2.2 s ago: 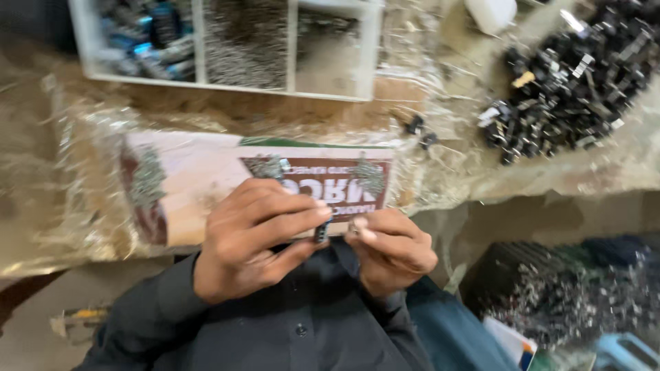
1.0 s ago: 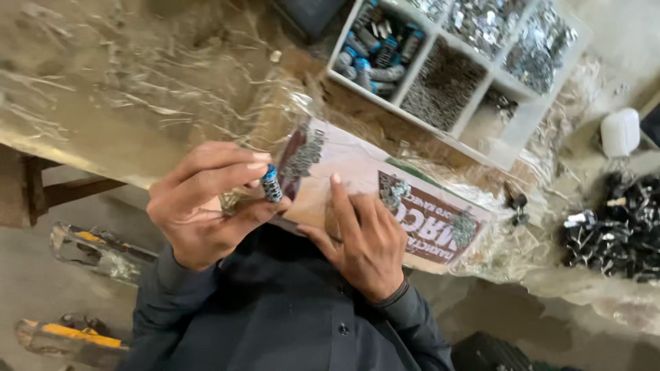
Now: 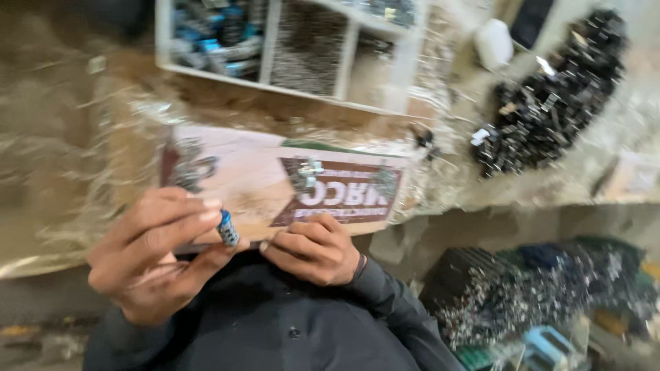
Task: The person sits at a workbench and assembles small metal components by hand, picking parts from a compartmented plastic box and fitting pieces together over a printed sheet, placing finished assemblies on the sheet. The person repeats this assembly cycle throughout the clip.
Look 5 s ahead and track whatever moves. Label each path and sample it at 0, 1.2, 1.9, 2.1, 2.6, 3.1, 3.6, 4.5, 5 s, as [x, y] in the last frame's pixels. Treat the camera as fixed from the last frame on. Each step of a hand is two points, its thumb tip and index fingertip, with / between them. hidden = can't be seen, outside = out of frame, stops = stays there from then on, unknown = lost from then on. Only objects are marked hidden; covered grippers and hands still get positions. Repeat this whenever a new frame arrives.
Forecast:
grey lock cylinder with blue cap: [227, 229] [312, 216] [314, 239] [284, 215] [316, 221] [318, 225] [313, 218] [335, 230] [334, 226]
left hand: [233, 240]/[208, 212] [297, 228]/[314, 205] [310, 247]/[312, 227] [287, 228]/[281, 204] [311, 236]/[314, 210] [315, 236]/[316, 212] [310, 230]/[311, 205] [327, 243]/[334, 214] [324, 238]/[336, 213]
right hand: [283, 256]/[269, 248] [320, 222]/[338, 210] [330, 234]/[345, 213] [316, 217]/[336, 183] [328, 245]/[328, 237] [329, 192]/[340, 181] [314, 233]/[329, 203] [354, 225]/[369, 220] [335, 231]/[345, 223]

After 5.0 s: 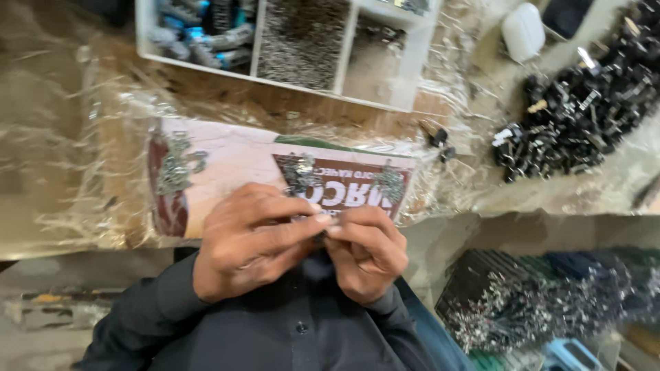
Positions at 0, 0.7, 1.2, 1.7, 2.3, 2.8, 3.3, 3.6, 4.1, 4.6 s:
grey lock cylinder with blue cap: [321, 233] [291, 225] [320, 242] [320, 241] [325, 238] [328, 242] [329, 240] [325, 239] [328, 245] [334, 245]
left hand: [311, 244]/[321, 220] [290, 240]/[286, 206] [309, 258]/[315, 223] [315, 257]/[317, 224] [319, 249]/[324, 223] [319, 250]/[328, 229] [318, 250]/[326, 225] [321, 250]/[327, 223] [319, 254]/[329, 231] [326, 256]/[334, 236]
right hand: [326, 235]/[337, 228] [301, 237]/[324, 194] [328, 251]/[333, 243] [344, 239]/[354, 235] [328, 246]/[336, 235] [328, 253]/[335, 227] [342, 246]/[340, 221] [347, 246]/[342, 218] [335, 250]/[339, 228] [333, 252]/[341, 228]

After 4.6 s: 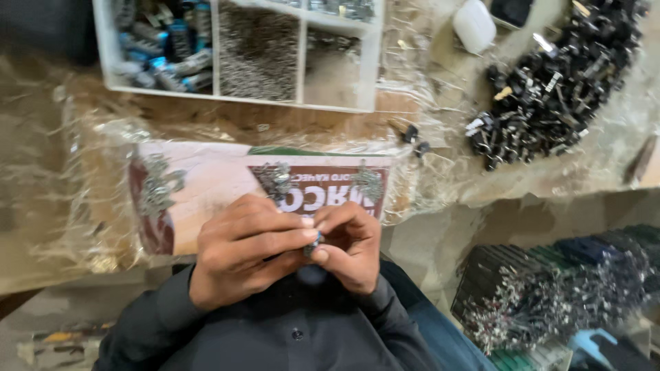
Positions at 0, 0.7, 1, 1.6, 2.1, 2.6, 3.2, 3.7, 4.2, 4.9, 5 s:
grey lock cylinder with blue cap: [312, 243] [85, 253] [158, 236] [227, 245] [204, 243] [186, 240] [267, 234] [286, 237] [305, 220] [312, 216] [315, 211]
black-headed keys on a ring: [414, 139] [414, 139] [414, 139] [414, 139] [414, 139] [414, 139] [414, 139] [414, 139] [419, 142] [349, 208] [336, 207]
left hand: [307, 255]/[310, 234] [111, 259]/[47, 245] [171, 247]/[128, 226] [236, 257]/[211, 228] [209, 256]/[183, 231] [196, 243]/[166, 231] [268, 247]/[252, 218] [279, 249]/[277, 220] [291, 230]/[299, 209] [302, 224]/[308, 205] [299, 220]/[308, 202]
right hand: [318, 252]/[325, 229] [185, 250]/[185, 179] [246, 251]/[227, 242] [255, 244]/[260, 235] [250, 245]/[257, 227] [254, 266]/[234, 265] [294, 235]/[295, 227] [305, 231]/[305, 202] [408, 145]/[429, 126] [348, 217]/[349, 194] [333, 221]/[335, 198]

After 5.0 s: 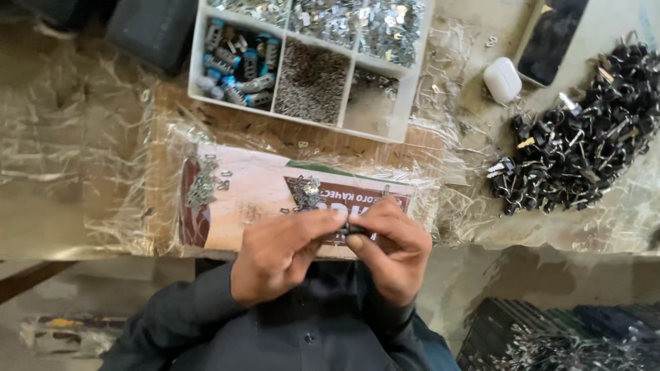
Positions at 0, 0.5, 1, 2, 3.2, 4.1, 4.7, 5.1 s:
grey lock cylinder with blue cap: [338, 229] [321, 229] [312, 223] hidden hidden hidden hidden hidden
black-headed keys on a ring: [357, 229] [360, 227] [337, 221] hidden hidden hidden hidden hidden
black-headed keys on a ring: hidden hidden hidden hidden [402, 196] [436, 185] [442, 155] [448, 152]
grey lock cylinder with blue cap: hidden hidden hidden hidden hidden hidden [253, 84] [378, 221]
left hand: [322, 235]/[334, 219] [310, 234]/[319, 219] [302, 234]/[306, 205] [232, 206]/[217, 183] [327, 227]/[341, 205] [303, 185]/[301, 165] [252, 101]/[250, 87] [351, 259]/[383, 236]
right hand: [352, 241]/[357, 219] [355, 234]/[361, 213] [338, 224]/[339, 207] [433, 164]/[438, 146] [432, 203]/[413, 199] [445, 192]/[458, 184] [459, 167]/[475, 161] [382, 226]/[380, 203]

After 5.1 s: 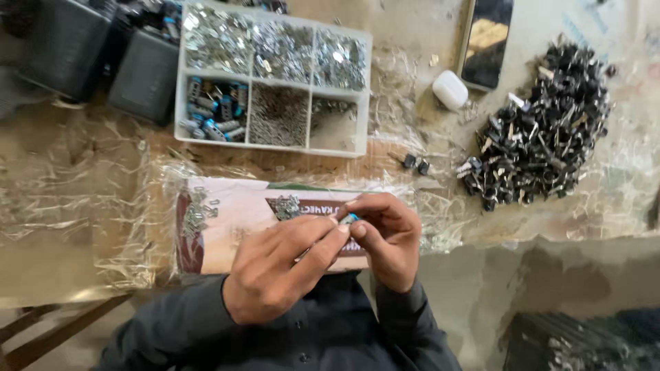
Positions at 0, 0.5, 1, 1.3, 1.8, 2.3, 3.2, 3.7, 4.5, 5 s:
grey lock cylinder with blue cap: [348, 221] [276, 132] [263, 108] [268, 105] [267, 111] [272, 101] [271, 103] [271, 108] [264, 96] [267, 101]
left hand: [325, 255]/[344, 226] [286, 158]/[273, 115] [276, 125]/[261, 84] [276, 124]/[256, 84] [276, 128]/[262, 91] [276, 122]/[266, 82] [277, 123]/[260, 84] [280, 125]/[265, 90] [269, 115]/[253, 74] [270, 117]/[253, 79]
right hand: [355, 227]/[353, 208] [321, 136]/[328, 109] [295, 86]/[304, 84] [280, 97]/[286, 104] [284, 114]/[286, 109] [287, 75]/[291, 66] [286, 93]/[289, 95] [291, 107]/[294, 105] [284, 95]/[290, 102] [286, 100]/[292, 108]

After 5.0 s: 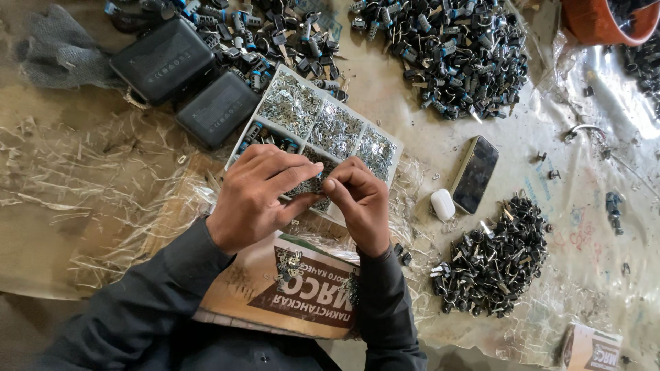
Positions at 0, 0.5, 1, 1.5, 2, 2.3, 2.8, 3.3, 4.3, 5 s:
right hand: [326, 183]/[326, 189] [332, 186]/[327, 181] [332, 189]/[340, 168] [327, 191]/[339, 171] [322, 191]/[335, 174] [329, 176]/[339, 162] [332, 180]/[329, 178] [329, 184]/[328, 179] [325, 186]/[326, 182] [324, 190]/[329, 187]

